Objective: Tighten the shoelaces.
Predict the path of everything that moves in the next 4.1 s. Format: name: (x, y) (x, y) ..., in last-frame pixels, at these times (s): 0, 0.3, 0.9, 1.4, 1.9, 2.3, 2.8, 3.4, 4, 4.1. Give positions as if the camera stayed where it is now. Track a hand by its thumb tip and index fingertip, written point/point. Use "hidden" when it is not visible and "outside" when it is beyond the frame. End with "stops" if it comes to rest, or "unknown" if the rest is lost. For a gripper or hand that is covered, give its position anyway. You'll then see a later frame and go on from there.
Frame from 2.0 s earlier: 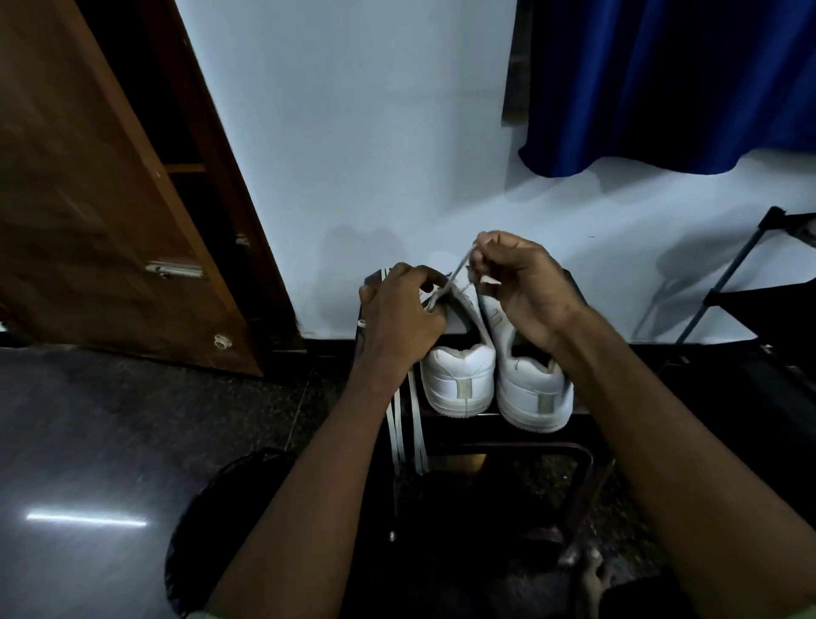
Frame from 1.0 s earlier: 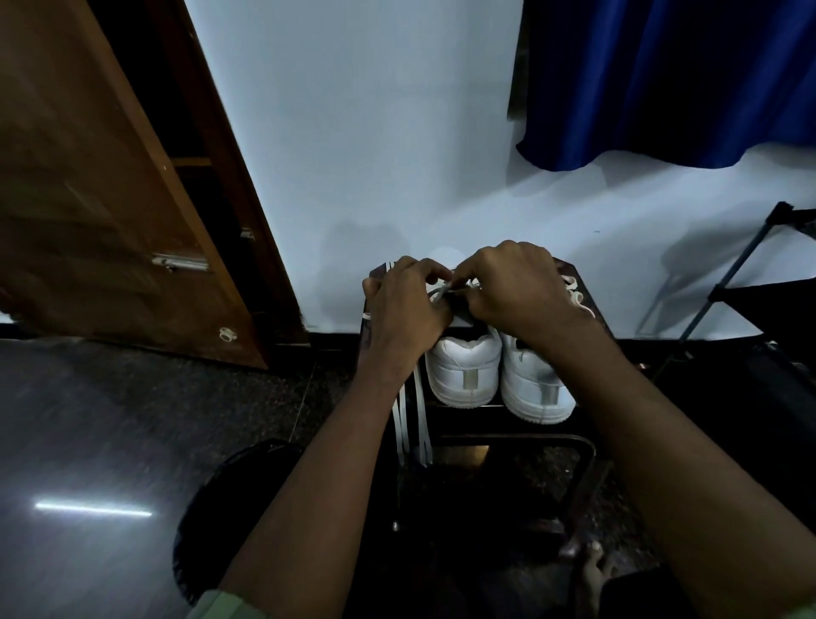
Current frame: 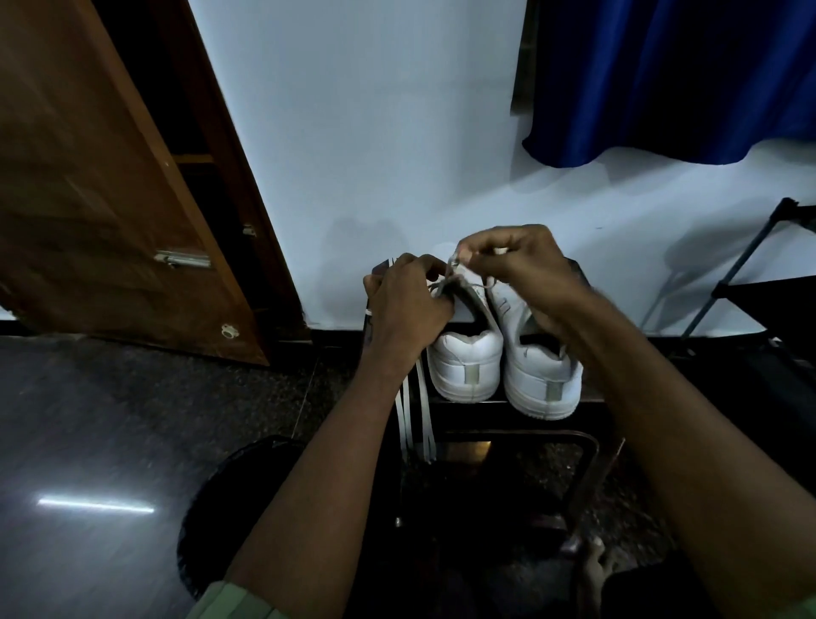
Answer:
white shoelace: (449, 274) (458, 280) (456, 275) (459, 276) (459, 273) (454, 268) (456, 264) (465, 260) (449, 279) (446, 278)
left hand: (445, 287)/(446, 272) (448, 286)/(449, 272) (446, 282)/(449, 271) (442, 287)/(451, 274) (448, 296)/(463, 271) (435, 295)/(439, 268) (430, 298)/(439, 261) (432, 293)/(436, 257) (441, 287)/(438, 260) (441, 286)/(438, 260)
right hand: (464, 259)/(460, 258) (483, 235)/(493, 243) (476, 286)/(467, 279) (482, 289)/(466, 282) (474, 281)/(457, 267) (463, 263)/(490, 269) (470, 233)/(479, 266) (474, 224)/(489, 244) (455, 290)/(455, 278) (460, 288)/(462, 282)

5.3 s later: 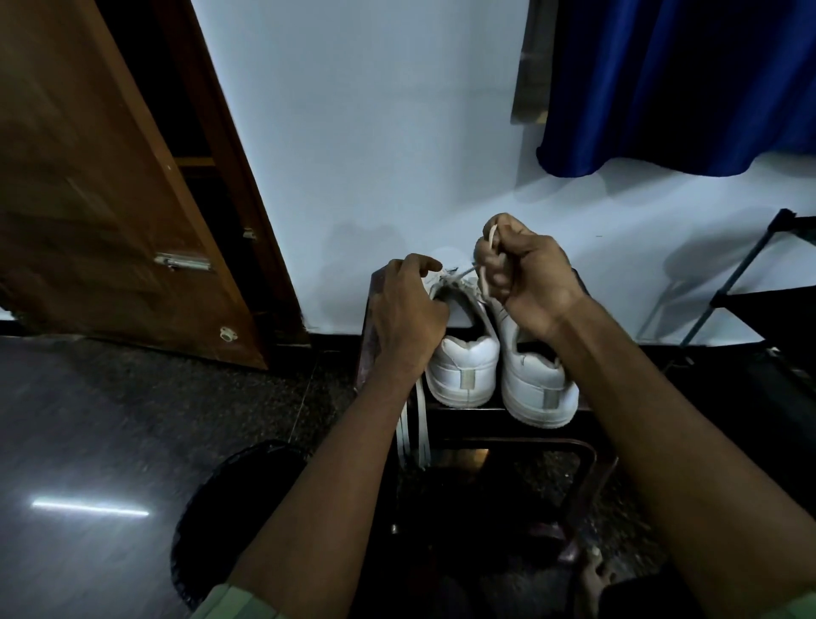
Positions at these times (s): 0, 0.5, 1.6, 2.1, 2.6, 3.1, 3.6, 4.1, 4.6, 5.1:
white shoelace: (465, 272) (460, 278) (456, 276) (447, 275) (449, 272) (459, 275) (447, 274) (459, 278) (443, 277) (456, 280)
left hand: (431, 307)/(440, 268) (439, 286)/(449, 266) (442, 284)/(457, 280) (429, 254)/(437, 252) (429, 229)/(434, 259) (468, 277)/(456, 276) (418, 238)/(423, 248) (447, 281)/(458, 283) (408, 237)/(397, 256) (465, 290)/(453, 271)
right hand: (490, 233)/(500, 243) (479, 258)/(488, 256) (471, 284)/(465, 286) (468, 283)/(465, 288) (471, 285)/(466, 294) (479, 284)/(472, 295) (477, 281)/(472, 295) (480, 283)/(472, 295) (473, 282)/(464, 279) (471, 289)/(457, 281)

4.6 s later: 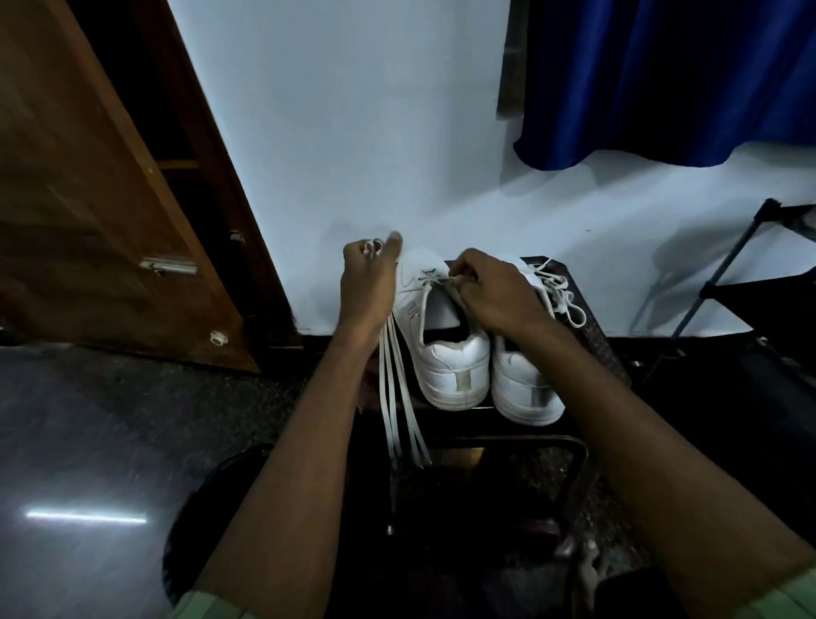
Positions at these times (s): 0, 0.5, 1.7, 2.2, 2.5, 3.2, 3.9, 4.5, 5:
white shoelace: (430, 276) (443, 278) (448, 277) (449, 274) (435, 267) (453, 273) (444, 273) stops
left hand: (393, 236)/(383, 256) (451, 288)/(440, 269) (432, 283)/(434, 284) (446, 251)/(426, 291) (415, 224)/(427, 246) (431, 284)/(432, 275) (437, 288)/(428, 271) (425, 286)/(431, 276) (435, 259)/(421, 254)
right hand: (461, 280)/(452, 277) (459, 287)/(444, 279) (453, 283)/(446, 283) (453, 281)/(446, 283) (456, 279)/(452, 287) (452, 278)/(473, 277) (443, 272)/(452, 260) (458, 280)/(451, 280) (458, 276)/(447, 274)

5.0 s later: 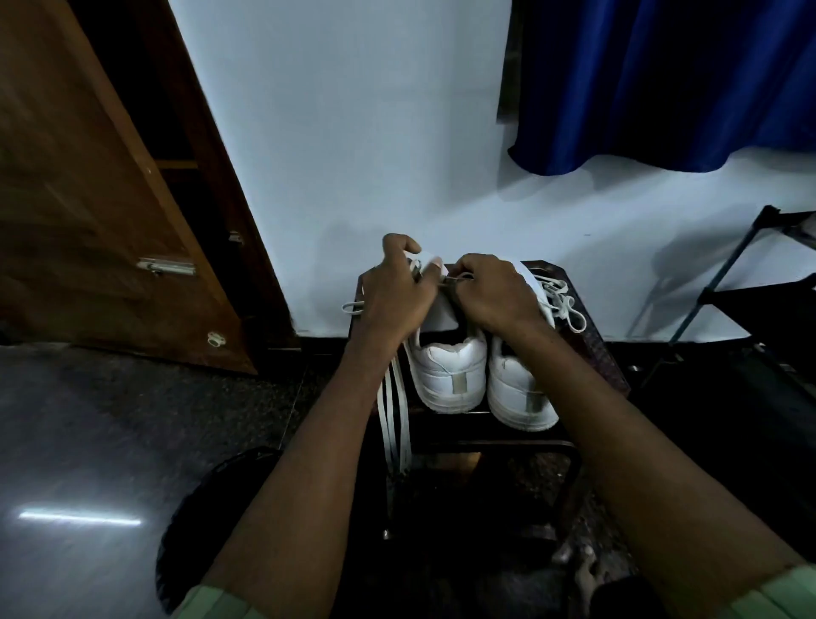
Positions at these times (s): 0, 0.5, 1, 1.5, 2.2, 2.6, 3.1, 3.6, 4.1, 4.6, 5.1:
white shoelace: (444, 277) (433, 273) (440, 278) (441, 279) (428, 278) (435, 278) (427, 277) (425, 278) (426, 272) (451, 275) (438, 278)
left hand: (434, 263)/(420, 257) (396, 249)/(411, 251) (429, 278)/(424, 278) (435, 277)/(429, 281) (377, 250)/(388, 246) (422, 267)/(413, 280) (441, 291)/(418, 281) (432, 280)/(420, 292) stops
right hand: (456, 280)/(446, 278) (453, 280)/(449, 282) (456, 281)/(450, 283) (457, 281)/(452, 280) (455, 280)/(451, 281) (456, 283)/(451, 284) (451, 288)/(435, 282) (433, 274)/(450, 287) (421, 271)/(449, 285) (491, 210)/(494, 238) (452, 291)/(444, 268)

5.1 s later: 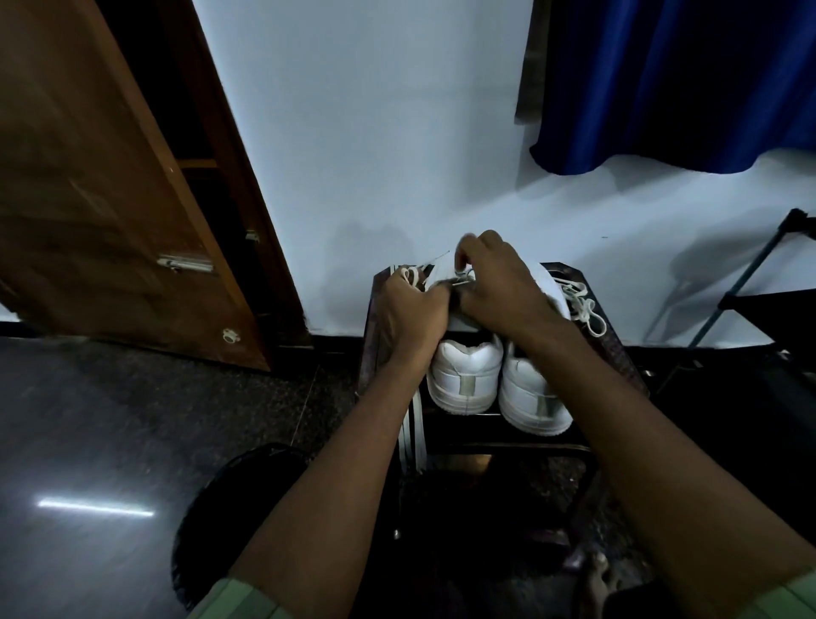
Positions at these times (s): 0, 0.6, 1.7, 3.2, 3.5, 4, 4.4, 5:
white shoelace: (455, 278) (467, 275) (466, 276) (452, 275) (457, 273) (454, 273) (452, 275) (475, 272)
left hand: (446, 282)/(433, 291) (446, 278)/(436, 288) (444, 283)/(430, 298) (442, 272)/(438, 272) (439, 281)/(441, 265) (432, 280)/(436, 264) (433, 277)/(437, 262) (429, 277)/(444, 264)
right hand: (469, 292)/(461, 268) (496, 217)/(495, 237) (488, 272)/(478, 280) (462, 279)/(451, 285) (454, 276)/(462, 282) (458, 266)/(467, 281) (451, 269)/(466, 276) (502, 227)/(501, 229)

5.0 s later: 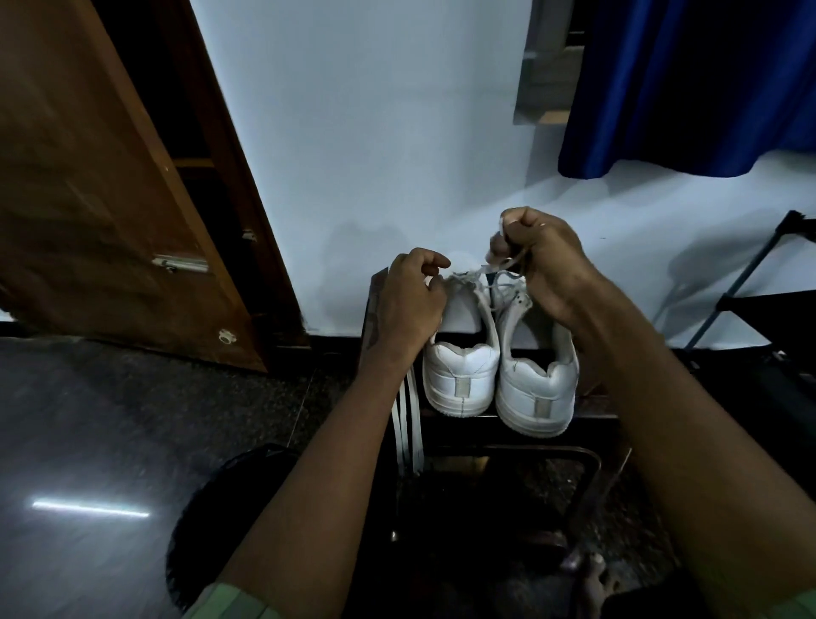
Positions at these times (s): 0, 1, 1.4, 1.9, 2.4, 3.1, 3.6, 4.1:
white shoelace: (473, 273) (473, 276) (456, 277) (474, 275) (456, 274) (470, 272) (459, 272) (447, 267)
left hand: (427, 278)/(442, 265) (432, 280)/(438, 263) (437, 278)/(448, 264) (429, 279)/(442, 263) (431, 275)/(443, 264) (442, 278)/(459, 266) (466, 291)/(442, 281) (419, 233)/(423, 232)
right hand: (501, 228)/(500, 230) (515, 241)/(514, 231) (452, 279)/(459, 281) (508, 231)/(514, 230) (461, 278)/(463, 284) (478, 271)/(480, 252) (490, 283)/(479, 282) (488, 289)/(468, 281)

